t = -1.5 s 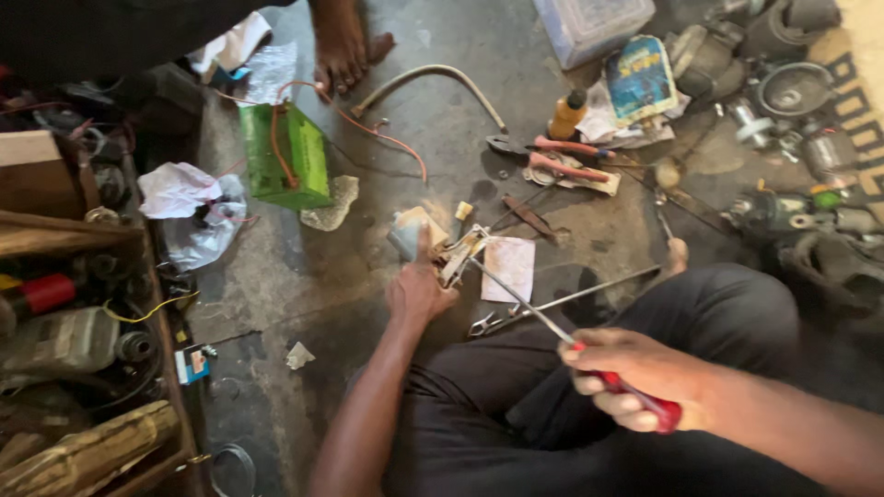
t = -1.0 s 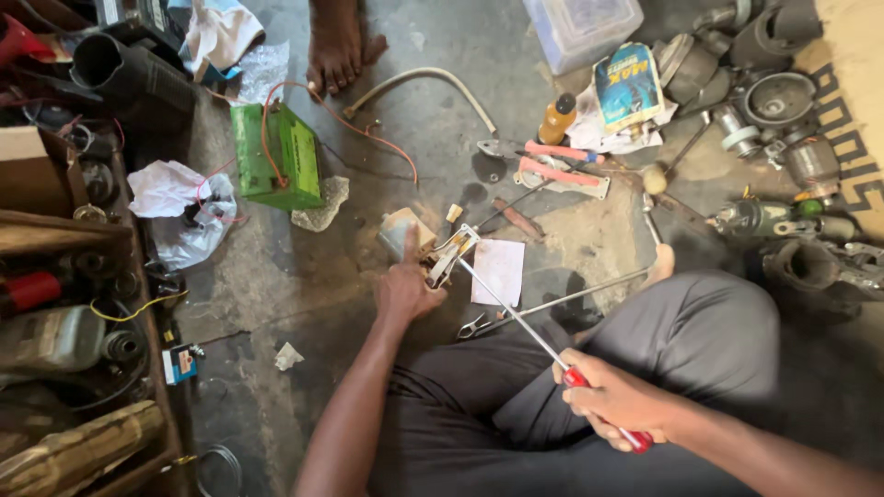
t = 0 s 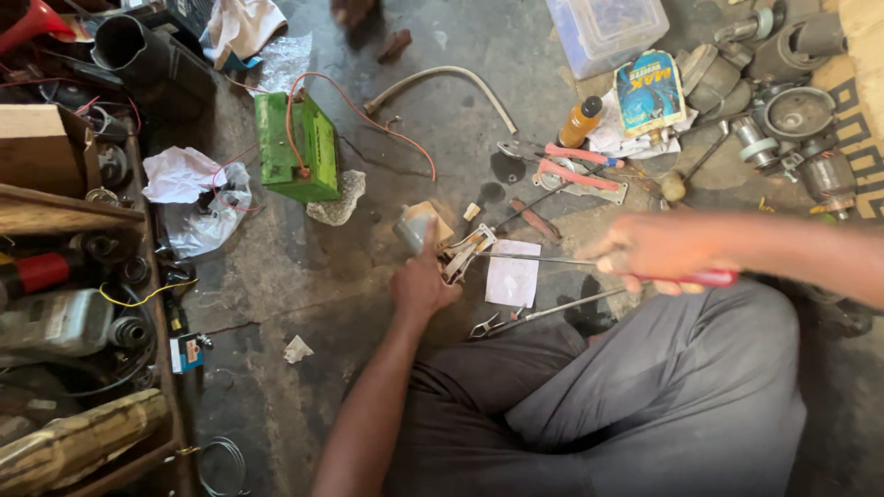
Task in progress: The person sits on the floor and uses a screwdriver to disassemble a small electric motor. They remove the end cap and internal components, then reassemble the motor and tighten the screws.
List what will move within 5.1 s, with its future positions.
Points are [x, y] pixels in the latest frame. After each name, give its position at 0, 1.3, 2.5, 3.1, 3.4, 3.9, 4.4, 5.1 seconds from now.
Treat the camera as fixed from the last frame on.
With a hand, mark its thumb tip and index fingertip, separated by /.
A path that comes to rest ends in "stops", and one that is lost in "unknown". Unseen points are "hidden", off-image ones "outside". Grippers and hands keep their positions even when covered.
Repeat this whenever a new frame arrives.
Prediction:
red-handled long screwdriver: [605, 264] [605, 261] [627, 273] [606, 263] [612, 265] [599, 257] [595, 263] [604, 271]
left hand: [451, 285]/[429, 214] [451, 284]/[416, 217] [452, 282]/[422, 216] [475, 275]/[444, 230] [474, 262]/[451, 249] [475, 272]/[451, 244] [426, 238]/[416, 217] [440, 278]/[433, 196]
right hand: [604, 269]/[579, 259] [642, 282]/[612, 260] [665, 289]/[648, 279] [658, 262]/[636, 257] [660, 261]/[649, 257] [640, 245]/[618, 243] [635, 246]/[624, 250] [635, 257]/[631, 258]

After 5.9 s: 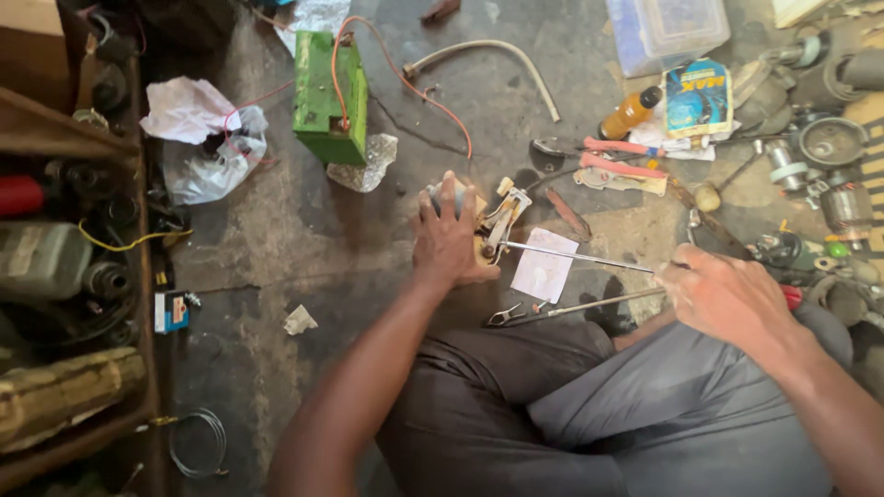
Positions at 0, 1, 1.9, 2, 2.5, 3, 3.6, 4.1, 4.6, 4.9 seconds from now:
red-handled long screwdriver: [646, 271] [666, 300] [713, 371] [726, 384] [654, 304] [618, 244] [617, 252] [623, 269] [605, 297] [605, 297]
small electric motor with metal gearbox: [482, 221] [474, 242] [463, 284] [460, 283] [436, 270] [434, 257] [435, 252] [427, 249] [432, 261] [436, 262]
long dark flexible rack cable: [587, 168] [662, 170] [627, 188] [602, 229] [529, 156] [456, 84] [443, 93] [432, 85] [509, 88] [495, 98]
small flat metal connecting link: hidden hidden hidden hidden hidden hidden [452, 236] [443, 243] [453, 259] hidden
left hand: [492, 274]/[469, 188] [477, 229]/[482, 212] [439, 282]/[455, 258] [439, 287]/[450, 260] [414, 277]/[412, 245] [424, 266]/[417, 230] [415, 269]/[415, 222] [402, 261]/[404, 233] [429, 245]/[424, 229] [421, 242]/[429, 231]
right hand: [680, 290]/[662, 273] [678, 319]/[657, 300] [659, 369]/[656, 345] [661, 376]/[662, 351] [667, 293]/[655, 276] [616, 264]/[615, 256] [622, 275]/[622, 262] [635, 274]/[635, 259] [592, 274]/[579, 255] [466, 283]/[453, 272]

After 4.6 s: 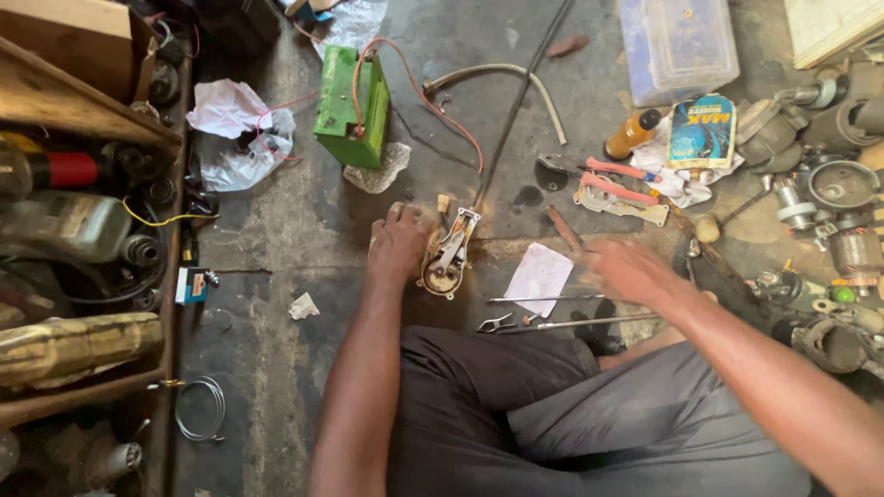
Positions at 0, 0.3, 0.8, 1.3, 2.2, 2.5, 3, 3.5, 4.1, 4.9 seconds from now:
small electric motor with metal gearbox: [435, 253] [438, 254] [436, 250] [437, 252] [441, 249] [441, 246] [441, 244] [445, 242] [446, 242] [445, 232]
pink-handled pliers: [598, 175] [598, 175] [598, 175] [598, 175] [598, 175] [598, 175] [598, 175] [598, 175] [612, 157] [524, 329]
small flat metal connecting link: [452, 250] hidden hidden hidden hidden [458, 279] [530, 254] [572, 265] [582, 266] [582, 266]
left hand: [433, 236]/[430, 222] [426, 233]/[435, 224] [431, 229]/[435, 223] [429, 232]/[439, 224] [428, 228]/[438, 218] [428, 235]/[436, 217] [424, 242]/[439, 213] [427, 255]/[443, 215] [431, 252]/[446, 213] [435, 254]/[440, 208]
right hand: [587, 280]/[577, 261] [462, 274]/[451, 263] [458, 269]/[441, 259] [466, 255]/[449, 257] [465, 261]/[447, 248] [462, 305]/[444, 294] [529, 261]/[525, 251] [587, 261]/[582, 239] [644, 185]/[623, 167] [589, 402]/[543, 364]

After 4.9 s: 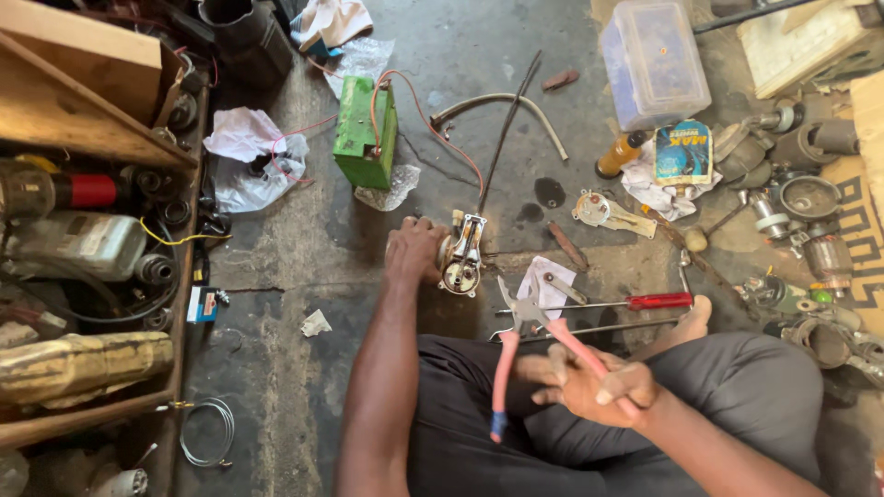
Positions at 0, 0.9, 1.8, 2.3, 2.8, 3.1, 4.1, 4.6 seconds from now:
small electric motor with metal gearbox: [450, 255] [456, 257] [463, 247] [484, 200] [465, 199] [452, 211] [439, 219] [427, 239]
pink-handled pliers: [536, 338] [526, 246] [747, 294] [851, 335] outside outside [832, 325] [771, 245]
long dark flexible rack cable: [506, 133] [506, 133] [563, 266] [601, 262] [686, 258] [535, 150] stops
left hand: [441, 276]/[446, 233] [447, 274]/[449, 236] [453, 268]/[454, 228] [499, 234]/[469, 225] [497, 225]/[455, 220] [478, 242]/[432, 230] [467, 250]/[418, 240] [446, 270]/[412, 249]
right hand: [605, 398]/[560, 366] [551, 277]/[512, 247] [742, 344]/[660, 303] [824, 366]/[743, 323] outside/[826, 353] outside/[870, 383] outside/[813, 333] [837, 274]/[754, 241]

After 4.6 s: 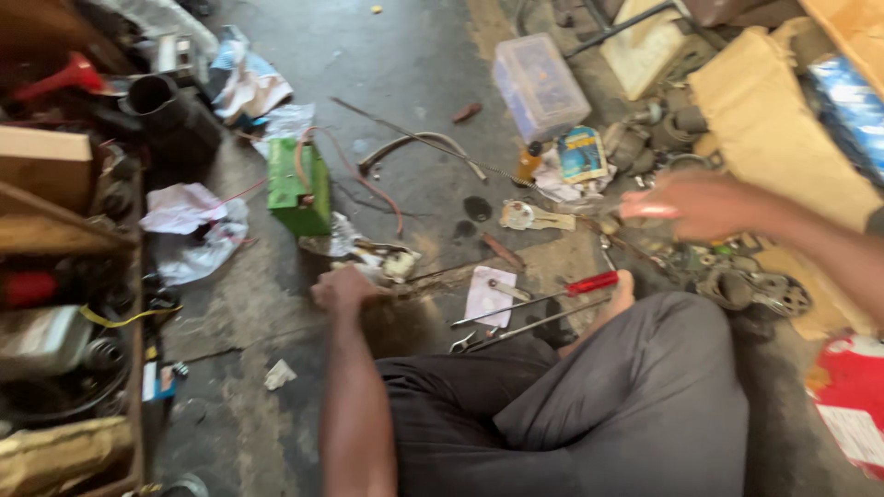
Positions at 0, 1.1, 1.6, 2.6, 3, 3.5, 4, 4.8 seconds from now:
small electric motor with metal gearbox: [366, 266] [409, 280] [423, 272] stops
pink-handled pliers: [633, 208] [524, 213] [534, 263] [521, 287] [521, 287] [520, 281] [520, 274] [515, 263]
small flat metal connecting link: [507, 289] [507, 289] [507, 289] [507, 289] [507, 289] hidden hidden [515, 232]
left hand: [388, 291]/[354, 279] [409, 303]/[387, 272] [428, 304]/[404, 275] [436, 295]/[406, 264] [434, 294]/[406, 265] [437, 297]/[406, 265] [439, 301]/[409, 270] [420, 304]/[405, 270]
right hand: [685, 221]/[624, 209] [549, 240]/[537, 230] [567, 282]/[524, 266] [489, 222]/[486, 216] [521, 225]/[514, 221] [521, 290]/[518, 288] [508, 290]/[508, 284] [507, 242]/[506, 230]

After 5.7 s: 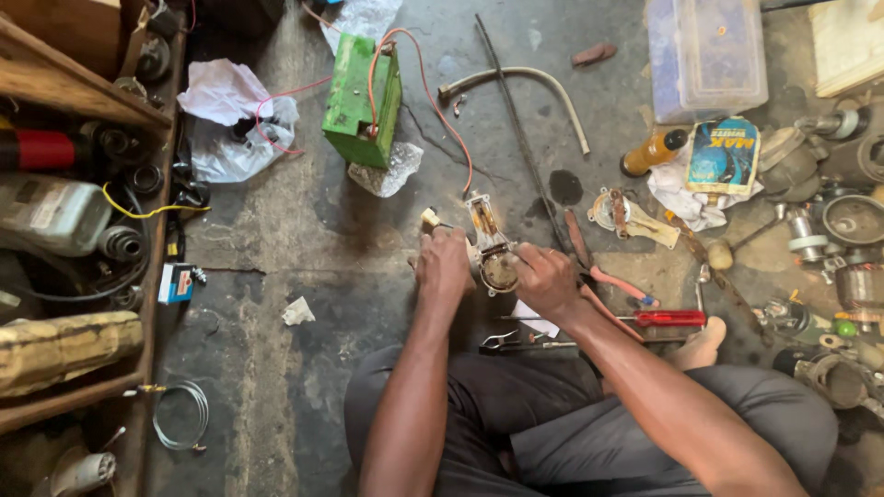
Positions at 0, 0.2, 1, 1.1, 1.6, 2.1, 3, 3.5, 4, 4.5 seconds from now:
small electric motor with metal gearbox: [479, 257] [481, 256] [484, 276] [482, 276] [486, 273] [487, 263] [472, 271] [494, 266] stops
pink-handled pliers: [597, 287] [597, 287] [601, 293] [602, 291] [637, 317] [622, 308] [626, 309] [622, 295] [622, 300] [609, 294]
left hand: [460, 264]/[457, 241] [460, 281]/[457, 245] [456, 307]/[467, 249] [454, 307]/[465, 249] [459, 306]/[467, 250] [456, 265]/[469, 234] [461, 287]/[467, 267] [478, 301]/[462, 253] [463, 297]/[464, 246] [470, 301]/[458, 248]
right hand: [517, 268]/[507, 261] [522, 265]/[509, 259] [589, 294]/[599, 282] [593, 298]/[602, 285] [638, 311]/[637, 313] [630, 287]/[634, 259] [633, 265]/[626, 254] [622, 257]/[614, 248] [628, 256]/[621, 247] [603, 292]/[603, 280]

